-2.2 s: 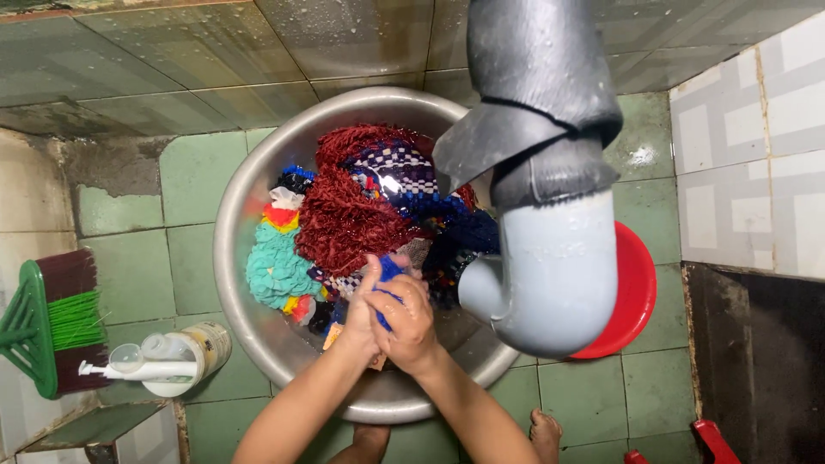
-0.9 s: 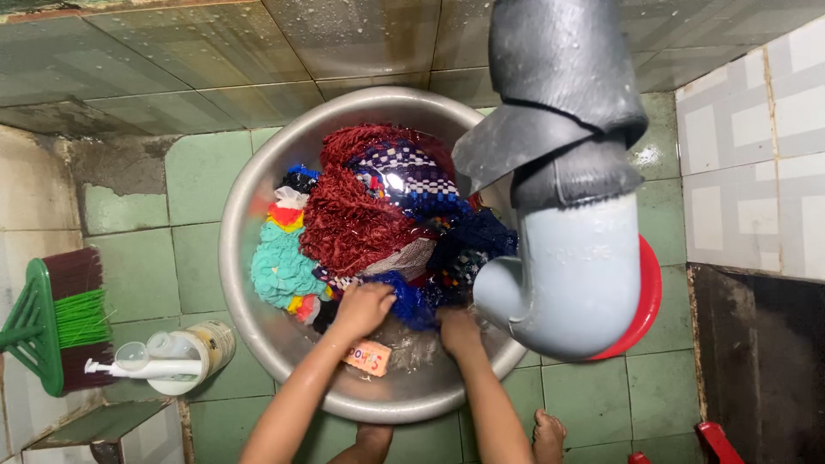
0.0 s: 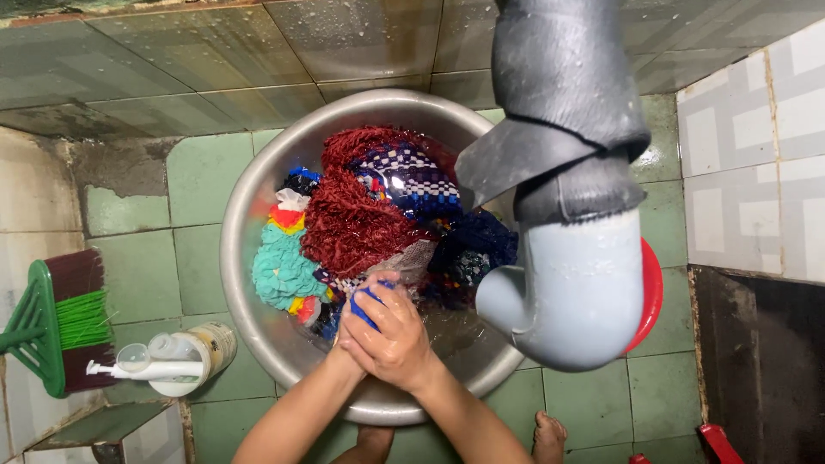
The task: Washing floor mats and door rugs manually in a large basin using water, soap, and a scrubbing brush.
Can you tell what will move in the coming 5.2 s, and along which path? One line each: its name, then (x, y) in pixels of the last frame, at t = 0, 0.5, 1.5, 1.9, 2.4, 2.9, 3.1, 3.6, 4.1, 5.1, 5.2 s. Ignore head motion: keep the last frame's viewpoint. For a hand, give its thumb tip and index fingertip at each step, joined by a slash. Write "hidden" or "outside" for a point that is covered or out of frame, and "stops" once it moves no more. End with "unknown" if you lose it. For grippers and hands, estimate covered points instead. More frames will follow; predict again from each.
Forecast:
blue knitted cloth: (367, 304) (384, 327) (450, 308) (442, 316) (397, 316) (393, 335) (387, 331) (399, 295) (405, 309) (441, 286) (439, 288)
left hand: (368, 280)/(390, 283) (381, 287)/(396, 304) (379, 283)/(384, 285) (381, 287)/(385, 289) (389, 286)/(401, 284) (382, 282)/(397, 285) (374, 280)/(411, 285) (369, 281)/(398, 281) (388, 279)/(405, 272) (378, 281)/(380, 279) (372, 279)/(375, 277)
right hand: (345, 336)/(348, 314) (360, 331)/(370, 330) (430, 357)/(429, 338) (424, 347)/(430, 335) (406, 334)/(416, 337) (403, 357)/(417, 355) (389, 359)/(403, 346) (373, 319)/(393, 289) (414, 300)/(426, 296) (450, 295)/(454, 292) (447, 309)/(447, 296)

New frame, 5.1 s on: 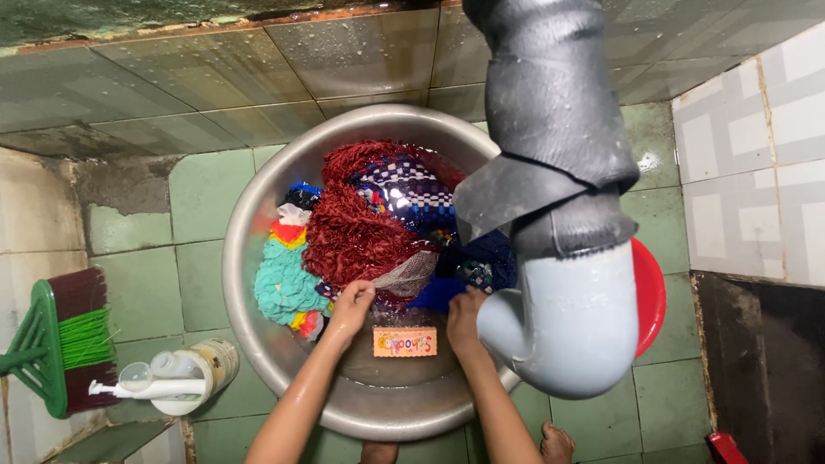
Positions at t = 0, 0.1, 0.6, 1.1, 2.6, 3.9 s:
blue knitted cloth: (438, 295) (436, 297) (436, 310) (396, 332) (432, 298) (428, 314)
left hand: (375, 291)/(376, 289) (369, 289)/(372, 287) (377, 293)/(382, 290) (375, 283)/(397, 285) (372, 288)/(371, 285) (377, 280)/(384, 280)
right hand: (447, 304)/(451, 301) (444, 318)/(444, 305) (437, 341)/(436, 333) (405, 335)/(404, 336) (426, 349)/(430, 313) (424, 314)/(430, 298)

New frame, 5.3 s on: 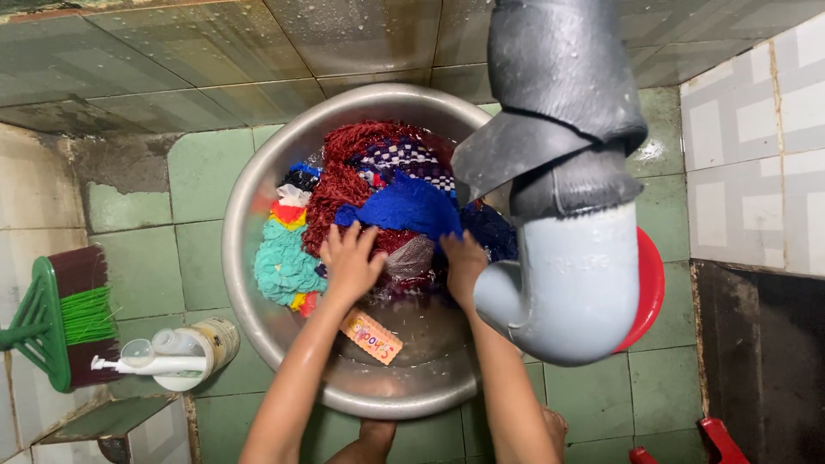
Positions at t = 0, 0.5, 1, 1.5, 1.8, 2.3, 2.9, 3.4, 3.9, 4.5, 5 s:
blue knitted cloth: (406, 208) (413, 230) (414, 244) (437, 281) (434, 274) (416, 263) (402, 251) (392, 243) (395, 245) stops
orange scrubbing brush: (371, 336) (371, 336) (371, 336) (371, 336) (371, 336) (371, 336) (356, 342) (416, 244) (437, 241) (463, 233) (463, 244)
left hand: (385, 257)/(375, 227) (355, 266)/(363, 255) (394, 293)/(396, 255) (395, 299)/(400, 273) (382, 289)/(381, 274) (323, 260)/(329, 256) (350, 258)/(341, 253) (356, 269)/(342, 266) (356, 268)/(350, 268) (337, 260)/(334, 253) (340, 270)/(337, 262)
right hand: (452, 258)/(444, 238) (451, 299)/(451, 295) (432, 292)/(431, 279) (472, 285)/(472, 271) (468, 271)/(475, 279) (503, 244)/(530, 219) (361, 356)/(369, 322) (410, 275)/(433, 231) (437, 275)/(440, 234) (435, 243)/(433, 237) (444, 251)/(447, 232)

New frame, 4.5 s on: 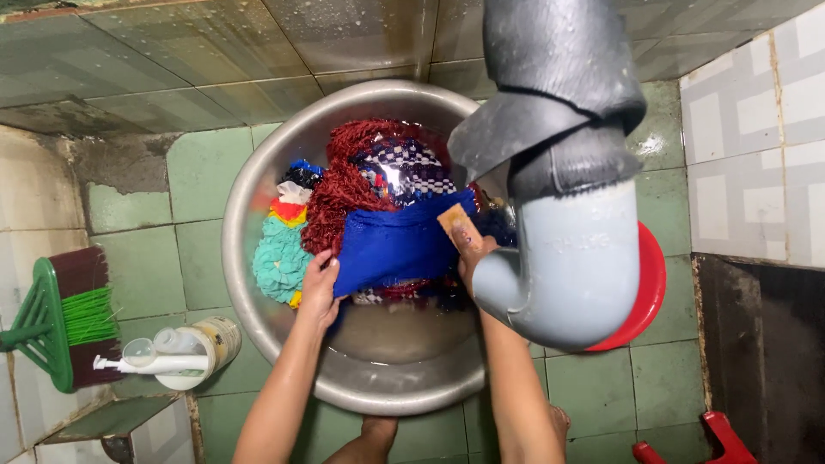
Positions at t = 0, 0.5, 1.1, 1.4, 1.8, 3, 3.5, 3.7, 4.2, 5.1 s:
blue knitted cloth: (397, 247) (397, 247) (396, 250) (391, 248) (393, 246) (409, 226) (421, 232) (388, 250) (383, 254) (371, 246)
orange scrubbing brush: (460, 231) (460, 241) (459, 228) (428, 227) (418, 250) (356, 248) (369, 231) (414, 227) (404, 239) (422, 202)
left hand: (336, 260)/(332, 253) (339, 270)/(336, 262) (338, 273)/(334, 259) (364, 246)/(360, 221) (367, 244)/(354, 225) (335, 253)/(344, 251) (343, 250)/(344, 244) (336, 256)/(333, 250) (340, 264)/(334, 252) (311, 254)/(287, 228)
right hand: (433, 241)/(431, 236) (442, 249)/(445, 230) (456, 256)/(466, 221) (421, 249)/(452, 221) (409, 272)/(430, 254) (367, 280)/(361, 251) (381, 246)/(380, 227) (428, 254)/(421, 229) (413, 264)/(408, 240) (419, 239)/(433, 210)

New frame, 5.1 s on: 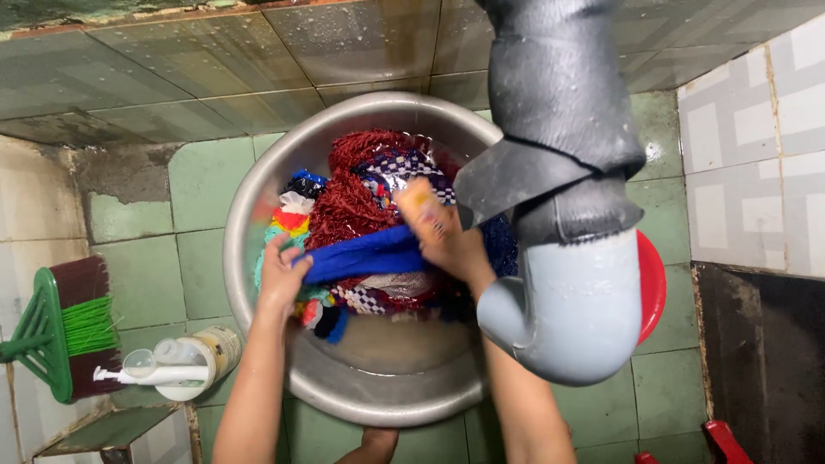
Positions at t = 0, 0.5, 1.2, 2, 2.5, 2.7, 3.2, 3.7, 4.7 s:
blue knitted cloth: (371, 254) (378, 230) (390, 240) (386, 244) (386, 244) (386, 244) (386, 244) (392, 247) (423, 250)
orange scrubbing brush: (423, 213) (439, 252) (424, 293) (455, 257) (450, 259) (449, 258) (449, 260) (427, 264) (375, 251)
left hand: (312, 261)/(287, 235) (308, 288)/(307, 266) (348, 282)/(329, 281) (337, 286)/(338, 289) (295, 286)/(289, 288) (312, 280)/(306, 279) (319, 266)/(311, 262) (336, 258)/(324, 251) (355, 267)/(350, 259)
right hand: (420, 247)/(434, 219) (457, 277)/(462, 243) (433, 316)/(441, 283) (442, 270)/(446, 244) (445, 285)/(463, 248) (443, 287)/(462, 245) (444, 287)/(462, 245) (428, 286)/(440, 256) (388, 276)/(393, 242)

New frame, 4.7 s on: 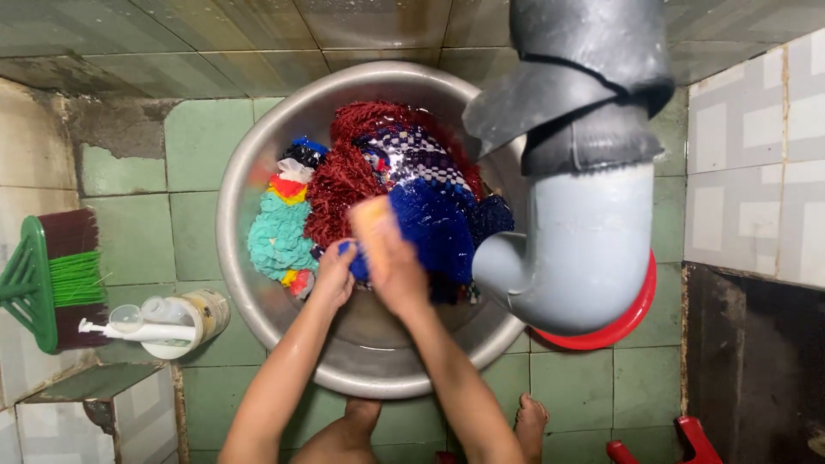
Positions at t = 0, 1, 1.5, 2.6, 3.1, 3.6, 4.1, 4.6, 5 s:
blue knitted cloth: (423, 232) (423, 243) (426, 245) (423, 253) (395, 261) (406, 317) (384, 277) (399, 272) (398, 200)
orange scrubbing brush: (375, 228) (393, 251) (411, 235) (378, 256) (424, 241) (419, 268) (431, 273) (457, 264) (482, 189)
left hand: (353, 244)/(349, 236) (359, 248)/(354, 240) (356, 252)/(347, 240) (341, 249)/(340, 243) (360, 262)/(358, 249) (377, 291)/(378, 250) (374, 284)/(380, 274) (375, 285)/(374, 272) (359, 217)/(363, 208)
right hand: (387, 255)/(394, 220) (402, 278)/(406, 245) (406, 263)/(415, 232) (397, 275)/(396, 247) (435, 258)/(426, 236) (460, 302)/(417, 252) (450, 316)/(455, 261) (467, 307)/(472, 255) (479, 245)/(505, 185)

